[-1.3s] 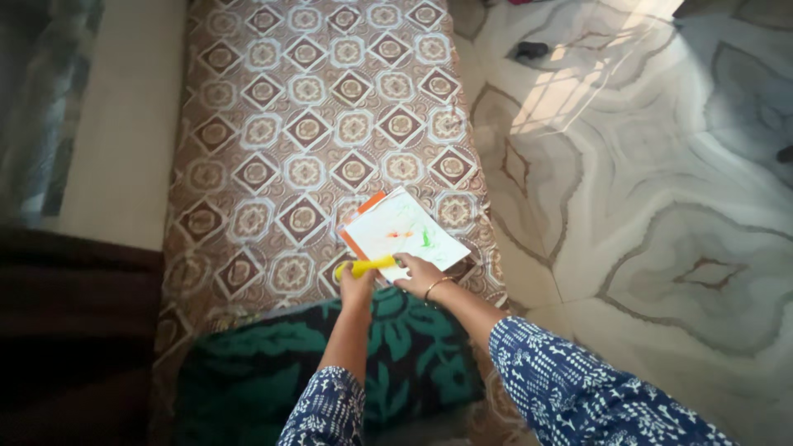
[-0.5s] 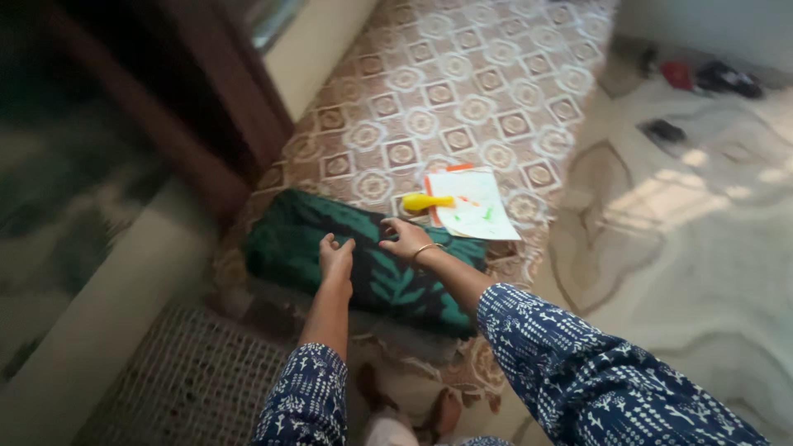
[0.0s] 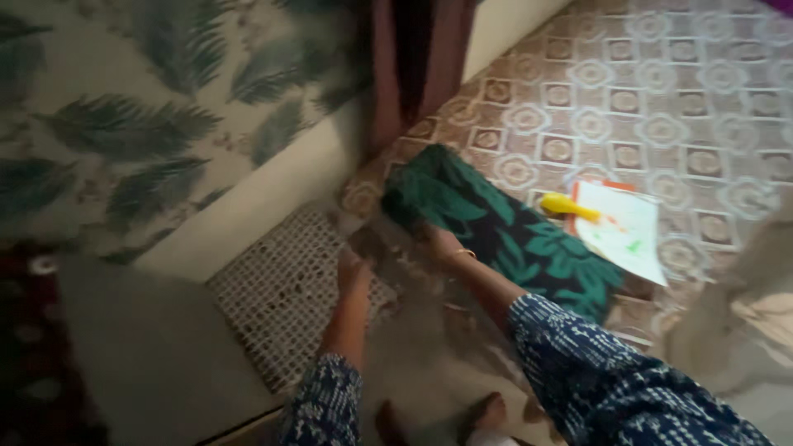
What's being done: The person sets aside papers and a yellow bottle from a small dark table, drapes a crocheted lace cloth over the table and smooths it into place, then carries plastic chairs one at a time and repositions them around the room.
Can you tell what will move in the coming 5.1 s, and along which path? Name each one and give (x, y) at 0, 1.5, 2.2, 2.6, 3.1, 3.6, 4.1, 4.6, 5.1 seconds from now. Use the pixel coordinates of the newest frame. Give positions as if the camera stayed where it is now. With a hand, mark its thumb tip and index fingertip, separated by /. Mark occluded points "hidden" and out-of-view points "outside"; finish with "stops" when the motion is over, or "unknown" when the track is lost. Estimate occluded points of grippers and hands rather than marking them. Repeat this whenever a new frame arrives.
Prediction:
white and maroon crocheted cloth: (295, 291) (312, 297) (386, 238) (422, 210) (429, 211) (407, 206) (341, 265) (341, 272) (375, 164)
left hand: (370, 255)/(348, 246) (341, 332)/(316, 333) (361, 254)/(354, 241) (375, 155)/(384, 146) (323, 183)/(323, 147) (323, 132)/(335, 120) (276, 178)/(267, 165) (188, 290)/(186, 239) (253, 212)/(266, 197)
right hand: (410, 245)/(418, 227) (394, 305)/(399, 299) (438, 175)/(428, 174) (453, 163)/(475, 116) (506, 78)/(530, 52) (445, 168)/(450, 95) (385, 189)/(382, 168) (360, 226)/(341, 193) (459, 119)/(460, 96)

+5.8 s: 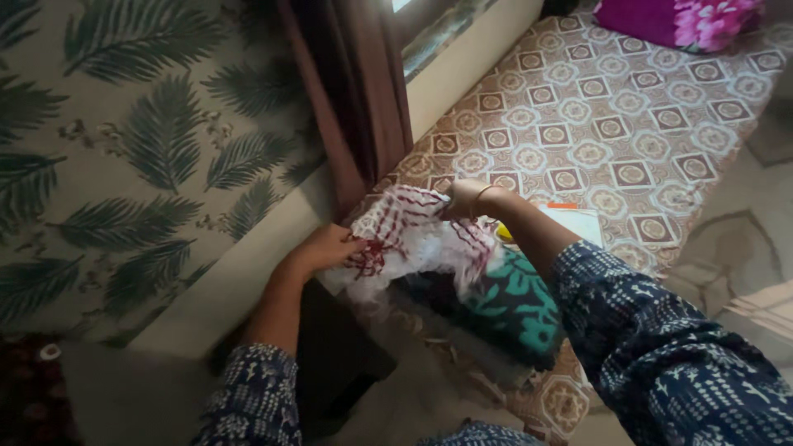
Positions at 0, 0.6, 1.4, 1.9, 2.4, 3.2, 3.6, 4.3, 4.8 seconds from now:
white and maroon crocheted cloth: (411, 238) (398, 251) (353, 258) (344, 304) (370, 270) (404, 311) (414, 304) (434, 305) (442, 303)
small dark table: (325, 359) (325, 359) (325, 359) (325, 359) (325, 359) (282, 364) (287, 359) (321, 361) (336, 368)
left hand: (366, 244)/(356, 252) (308, 225)/(308, 217) (239, 274)/(225, 253) (312, 287)/(312, 270) (331, 362)/(311, 347) (320, 394)/(298, 391) (318, 408)/(298, 414) (319, 403)/(290, 410) (311, 414)/(296, 429)
right hand: (441, 221)/(454, 211) (430, 204)/(451, 200) (429, 155)/(429, 148) (350, 311)/(332, 295) (381, 259)/(373, 231) (354, 338)/(360, 339) (353, 349)/(358, 353) (406, 359)/(412, 370) (420, 340)/(426, 335)

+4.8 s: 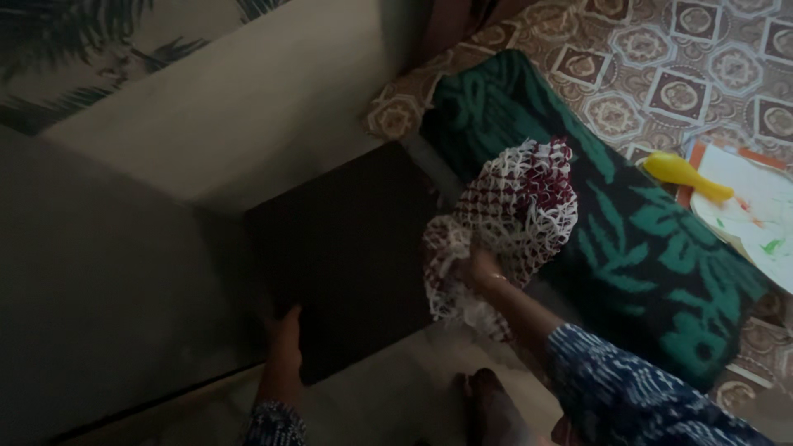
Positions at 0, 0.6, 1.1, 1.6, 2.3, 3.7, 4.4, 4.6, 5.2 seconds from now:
white and maroon crocheted cloth: (502, 229) (502, 229) (506, 281) (564, 399) outside outside outside outside outside
small dark table: (347, 260) (368, 294) (376, 362) outside outside hidden outside outside outside
left hand: (301, 300)/(278, 307) (301, 333)/(318, 323) (283, 418)/(300, 406) outside outside outside outside outside outside
right hand: (456, 263)/(465, 259) (471, 275)/(474, 284) (502, 321)/(502, 326) (579, 378)/(573, 375) outside outside outside outside outside

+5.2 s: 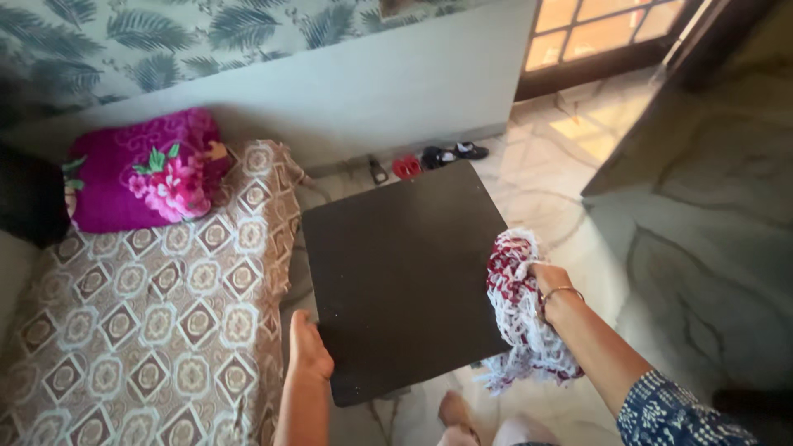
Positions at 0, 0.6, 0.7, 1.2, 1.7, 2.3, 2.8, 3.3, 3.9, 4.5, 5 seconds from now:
white and maroon crocheted cloth: (520, 304) (469, 237) (462, 228) (430, 203) (412, 199) (399, 204) (392, 202) (383, 202) (361, 226) (356, 222) (363, 228)
small dark table: (406, 282) (372, 223) (368, 213) (348, 182) (332, 175) (326, 172) stops
left hand: (305, 309)/(334, 310) (286, 249)/(307, 251) (284, 238)/(304, 239) (280, 199)/(295, 200) (262, 179)/(277, 178) (262, 177)/(269, 179) (261, 179)/(262, 197) (263, 178)/(259, 196) (264, 179)/(259, 180) (334, 188)/(329, 172) (346, 201)/(341, 186)
right hand: (522, 272)/(521, 275) (469, 208)/(467, 214) (462, 200)/(459, 205) (434, 177)/(431, 182) (412, 165)/(410, 169) (393, 162)/(391, 166) (391, 169)/(392, 172) (381, 168)/(378, 162) (360, 223)/(350, 201) (350, 210)/(349, 190) (349, 211)/(350, 193)

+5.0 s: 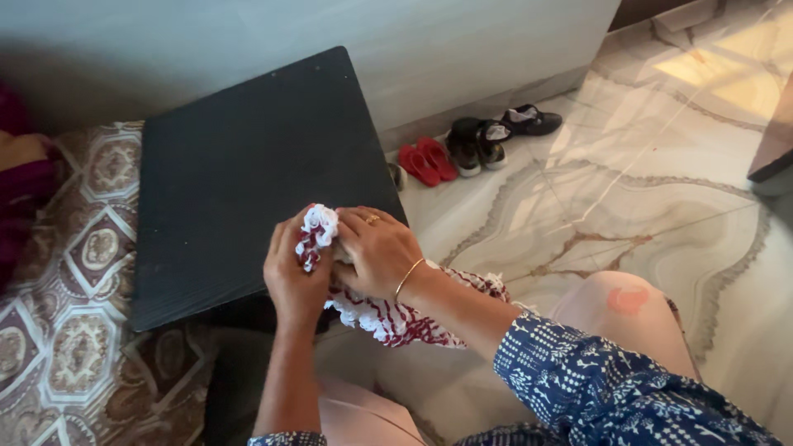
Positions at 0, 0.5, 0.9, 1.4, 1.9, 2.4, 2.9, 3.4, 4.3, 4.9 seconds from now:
white and maroon crocheted cloth: (372, 304) (262, 281) (290, 275) (292, 281) (283, 291) (288, 279) (298, 283) (297, 275) (259, 234) (255, 221)
dark grey sandal: (491, 320) (491, 320) (491, 320) (491, 320) (492, 324) (465, 287) (463, 190) (448, 188) stops
dark grey sandal: (395, 176) (395, 176) (395, 176) (395, 176) (395, 176) (395, 176) (395, 176) (395, 176) (381, 173) (385, 152)
left hand: (326, 243)/(311, 208) (128, 220)/(108, 200) (271, 174)/(271, 153) (276, 175)/(269, 160) (269, 190)/(262, 173) (274, 186)/(276, 172) (304, 169)/(302, 151) (326, 163)/(339, 126) (353, 168)/(362, 151) (343, 171)/(356, 161)
right hand: (336, 263)/(333, 222) (327, 262)/(323, 213) (364, 241)/(355, 228) (465, 282)/(465, 262) (471, 304)/(463, 283) (458, 278)/(458, 280) (438, 207)/(433, 199) (397, 205)/(393, 182) (378, 179)/(371, 179) (395, 159)/(395, 152)

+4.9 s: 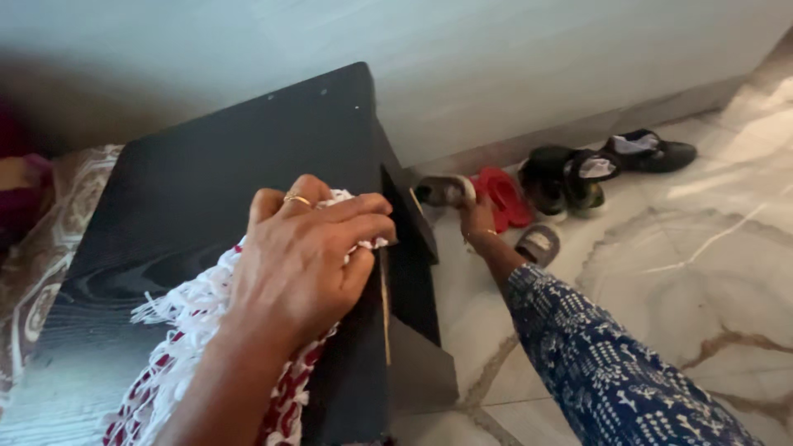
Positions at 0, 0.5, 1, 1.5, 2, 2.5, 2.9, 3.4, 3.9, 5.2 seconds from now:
white and maroon crocheted cloth: (211, 334) (219, 342) (292, 362) (275, 367) (303, 371) (299, 354) (296, 328) (286, 355) (282, 382) outside
small dark table: (223, 254) (223, 254) (218, 250) (218, 253) (223, 229) (208, 214) (203, 197) (195, 204) (144, 226) (144, 226)
dark grey sandal: (444, 191) (513, 168) (505, 165) stops
left hand: (365, 251)/(388, 234) (365, 224)/(382, 209) (348, 188)/(357, 171) (117, 255)/(130, 241) (192, 288)/(182, 269) (189, 272)/(190, 254) (196, 249)/(195, 235) (193, 253)/(191, 239) (178, 250)/(205, 240) outside/(60, 191)
right hand: (456, 198)/(457, 189) (475, 183)/(510, 160) (367, 231)/(382, 167) (370, 276)/(408, 200) (404, 218)/(417, 156) (405, 208)/(424, 158) (388, 194)/(398, 157) (400, 198)/(401, 165) (363, 251)/(348, 194) (177, 368)/(168, 287)

